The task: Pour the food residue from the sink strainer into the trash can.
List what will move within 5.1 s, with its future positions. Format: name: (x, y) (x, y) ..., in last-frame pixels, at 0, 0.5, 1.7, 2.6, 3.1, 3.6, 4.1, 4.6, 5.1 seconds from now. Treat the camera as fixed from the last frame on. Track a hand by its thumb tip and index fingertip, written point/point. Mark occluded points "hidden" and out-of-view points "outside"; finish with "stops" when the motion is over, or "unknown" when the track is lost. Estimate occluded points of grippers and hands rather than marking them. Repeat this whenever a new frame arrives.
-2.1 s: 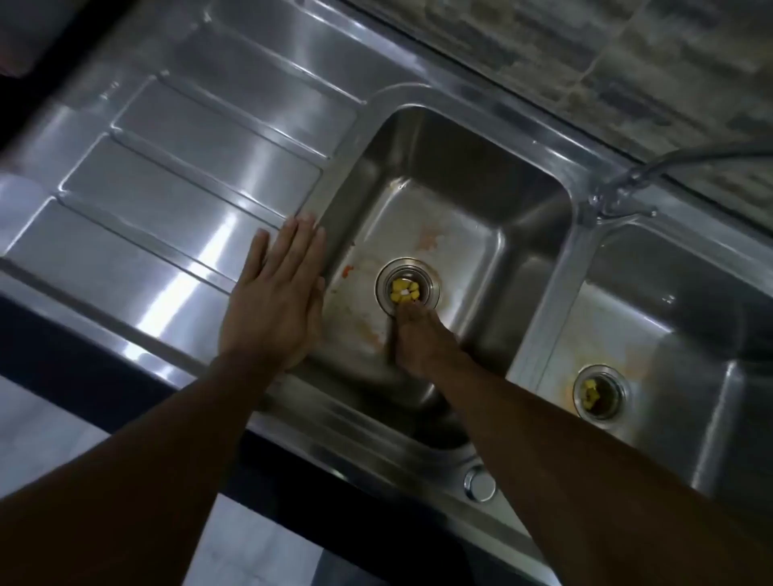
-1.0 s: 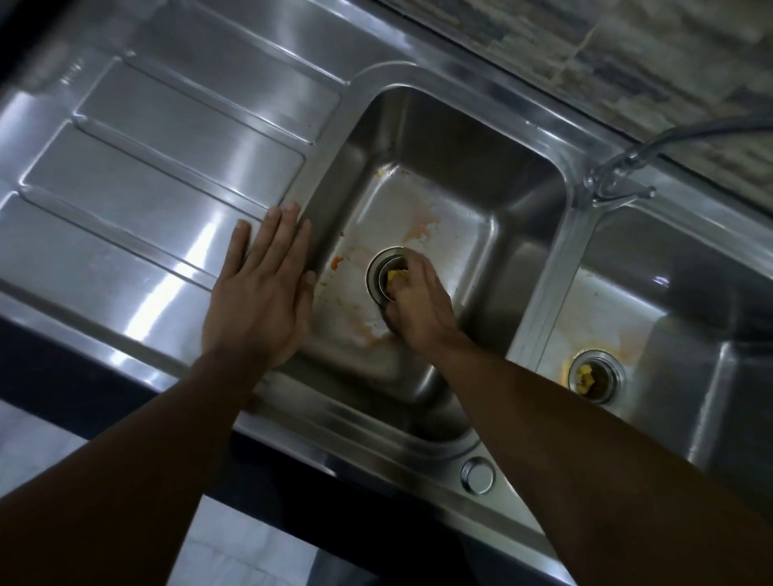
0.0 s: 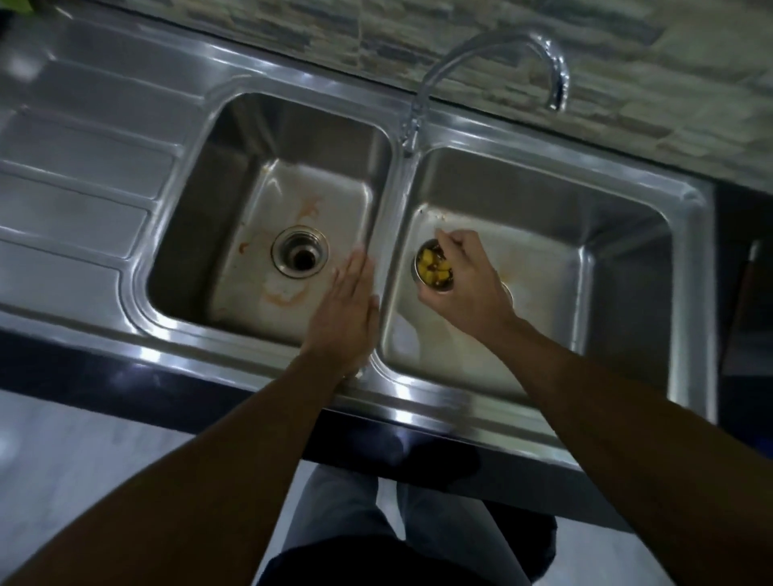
small metal sink strainer basket: (435, 267) (440, 316) (435, 322) stops
small metal sink strainer basket: (484, 302) (484, 302) (484, 302) (484, 301) (503, 332) (501, 343) stops
left hand: (376, 293)/(368, 251) (403, 261)/(397, 221) (413, 254)/(399, 213) (410, 254)/(399, 214) (408, 252)/(399, 215) (410, 253)/(401, 215) (404, 256)/(401, 215) (418, 266)/(402, 216) (548, 402)/(532, 365)
right hand: (418, 287)/(440, 232) (424, 331)/(442, 289) (483, 327)/(481, 317) (475, 322)/(488, 311) (488, 351)/(507, 308) (494, 361)/(505, 322) (491, 355)/(506, 318) (539, 353)/(541, 328) (685, 357)/(677, 329)

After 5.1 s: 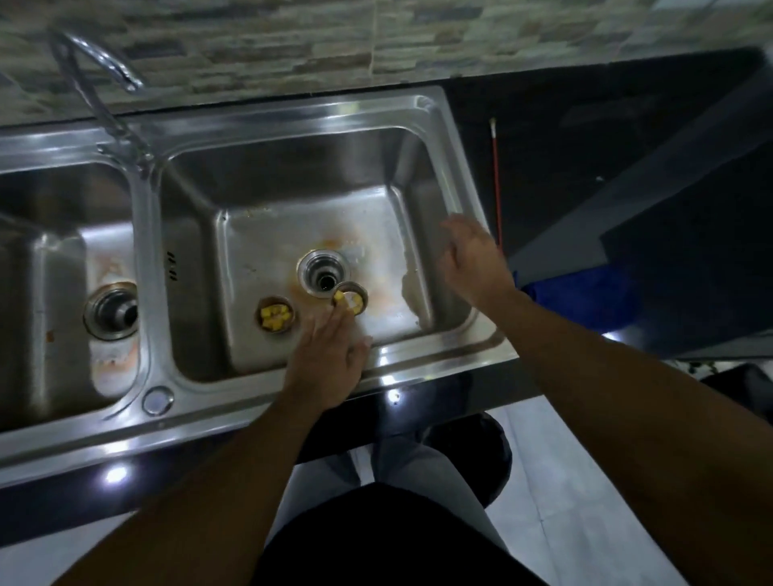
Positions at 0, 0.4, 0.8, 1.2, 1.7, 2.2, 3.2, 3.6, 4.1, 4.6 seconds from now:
small metal sink strainer basket: (275, 315) (275, 315) (275, 315) (275, 315) (275, 315) (275, 315) (287, 311) (400, 341) (547, 470) (499, 459)
thin red-handled paintbrush: (496, 187) (496, 187) (490, 186) (471, 172) (371, 284) (340, 336) (363, 343) (549, 413) (677, 559) (582, 561)
left hand: (363, 340)/(350, 313) (363, 338)/(349, 314) (361, 340)/(350, 315) (356, 342)/(349, 317) (291, 336)/(284, 324) (271, 338)/(248, 302) (300, 336)/(281, 293) (422, 385)/(400, 327) (581, 528)/(564, 454) (510, 490)/(515, 449)
right hand: (453, 246)/(444, 225) (497, 204)/(496, 187) (484, 207)/(494, 201) (465, 223)/(460, 182) (359, 293)/(357, 281) (339, 329)/(336, 306) (349, 327)/(349, 325) (533, 390)/(528, 374) (657, 521)/(653, 507) (559, 529)/(559, 517)

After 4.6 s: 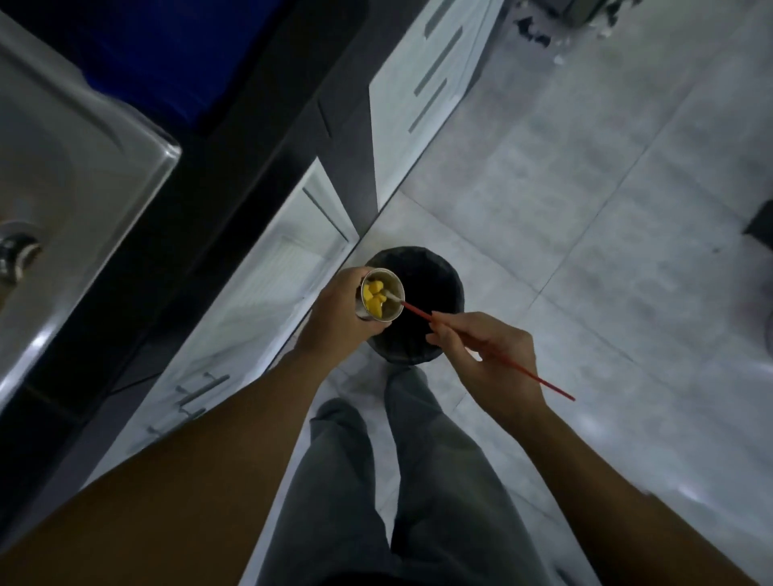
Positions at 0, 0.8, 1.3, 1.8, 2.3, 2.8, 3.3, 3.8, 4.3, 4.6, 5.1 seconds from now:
small metal sink strainer basket: (379, 295) (391, 294) (390, 297) (389, 300) stops
thin red-handled paintbrush: (478, 346) (447, 344) (444, 348) (444, 349) (445, 339) (444, 333) stops
left hand: (395, 322)/(378, 274) (397, 314)/(388, 273) (394, 314)/(388, 276) (391, 320)/(390, 281) (398, 319)/(396, 278) (400, 323)/(396, 287) (400, 318)/(396, 282) (401, 316)/(397, 278) (398, 317)/(397, 281) (394, 316)/(390, 284) (396, 316)/(393, 291)
right hand: (443, 328)/(436, 315) (421, 321)/(415, 312) (424, 328)/(420, 318) (425, 332)/(423, 322) (428, 325)/(424, 317) (428, 323)/(425, 314) (428, 324)/(424, 315) (425, 320)/(420, 310) (421, 320)/(416, 309) (434, 321)/(430, 313) (427, 320)/(423, 311)

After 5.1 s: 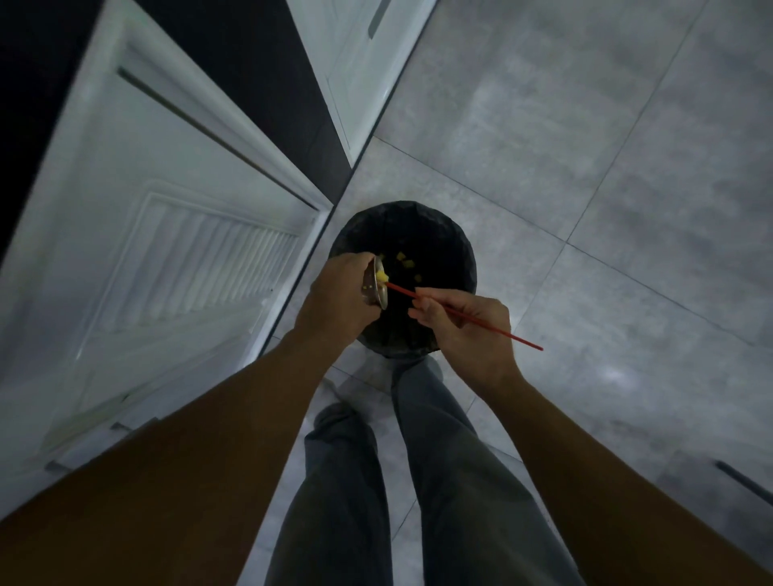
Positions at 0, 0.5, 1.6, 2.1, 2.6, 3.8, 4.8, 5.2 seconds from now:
small metal sink strainer basket: (376, 282) (380, 283) outside hidden outside outside stops
thin red-handled paintbrush: (459, 314) (455, 317) (546, 408) hidden outside outside hidden hidden
left hand: (382, 302)/(373, 265) (387, 307)/(375, 256) outside unknown
right hand: (427, 302)/(419, 290) (423, 307)/(415, 295) (453, 327)/(389, 253) unknown

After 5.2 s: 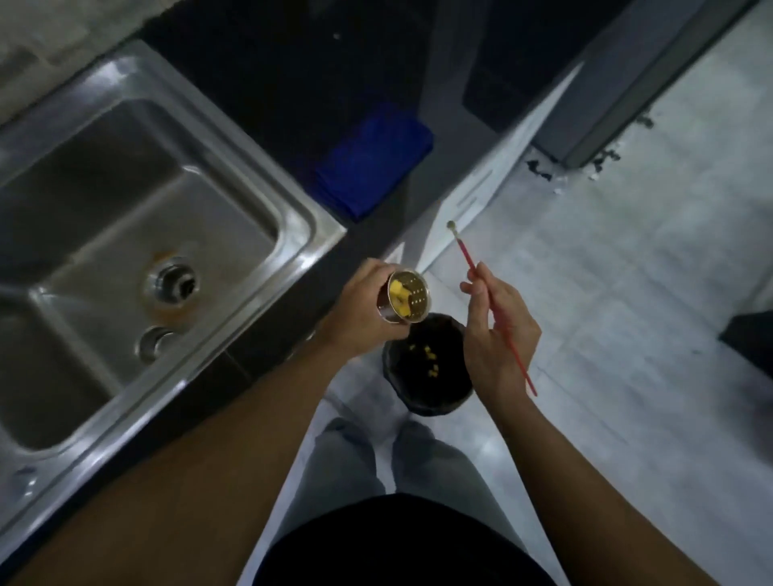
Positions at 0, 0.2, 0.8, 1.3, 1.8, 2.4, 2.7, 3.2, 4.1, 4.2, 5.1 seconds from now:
small metal sink strainer basket: (403, 297) (434, 321) (442, 336) (437, 347) (432, 349) (427, 346) (428, 346) (432, 348) stops
thin red-handled paintbrush: (493, 308) (521, 349) (490, 371) (477, 380) (483, 381) (474, 375) (469, 373) (476, 377) (482, 380) (478, 378) (493, 385)
left hand: (407, 334)/(404, 276) (437, 352)/(434, 303) (442, 358)/(438, 319) (436, 366)/(435, 333) (432, 366)/(430, 335) (427, 363)/(426, 336) (426, 363)/(427, 334) (427, 363)/(434, 336) (427, 366)/(432, 336) (430, 369)/(434, 338) (428, 376)/(430, 342)
right hand: (484, 283)/(479, 266) (508, 324)/(495, 317) (474, 353)/(465, 348) (464, 366)/(457, 359) (467, 365)/(461, 360) (459, 361)/(454, 355) (457, 361)/(451, 355) (463, 365)/(458, 359) (469, 368)/(464, 363) (462, 366)/(458, 360) (478, 371)/(473, 365)

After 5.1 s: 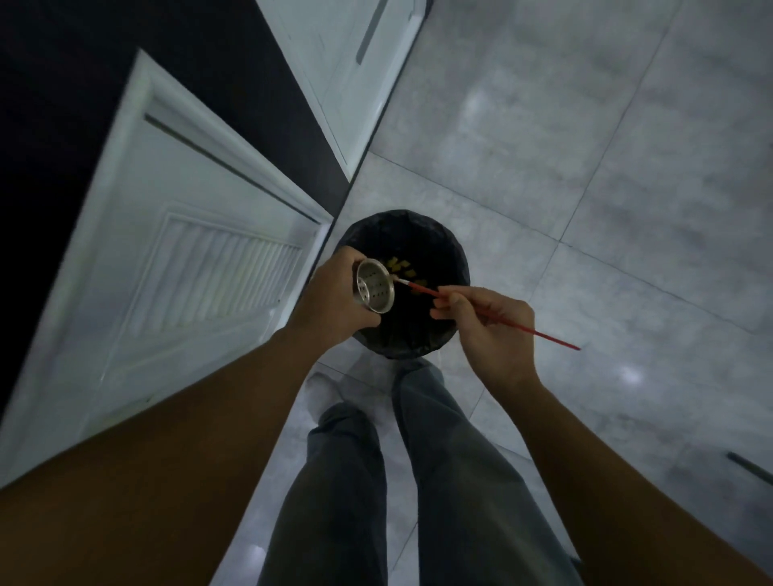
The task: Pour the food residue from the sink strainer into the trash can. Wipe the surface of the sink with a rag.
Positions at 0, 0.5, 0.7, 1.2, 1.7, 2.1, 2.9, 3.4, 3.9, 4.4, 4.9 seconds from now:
small metal sink strainer basket: (373, 286) (234, 273) hidden outside outside outside outside stops
thin red-handled paintbrush: (486, 313) (569, 327) hidden hidden outside outside outside hidden outside outside outside
left hand: (379, 324)/(367, 268) (298, 366)/(199, 170) unknown
right hand: (455, 296)/(443, 288) (494, 249)/(441, 208) unknown

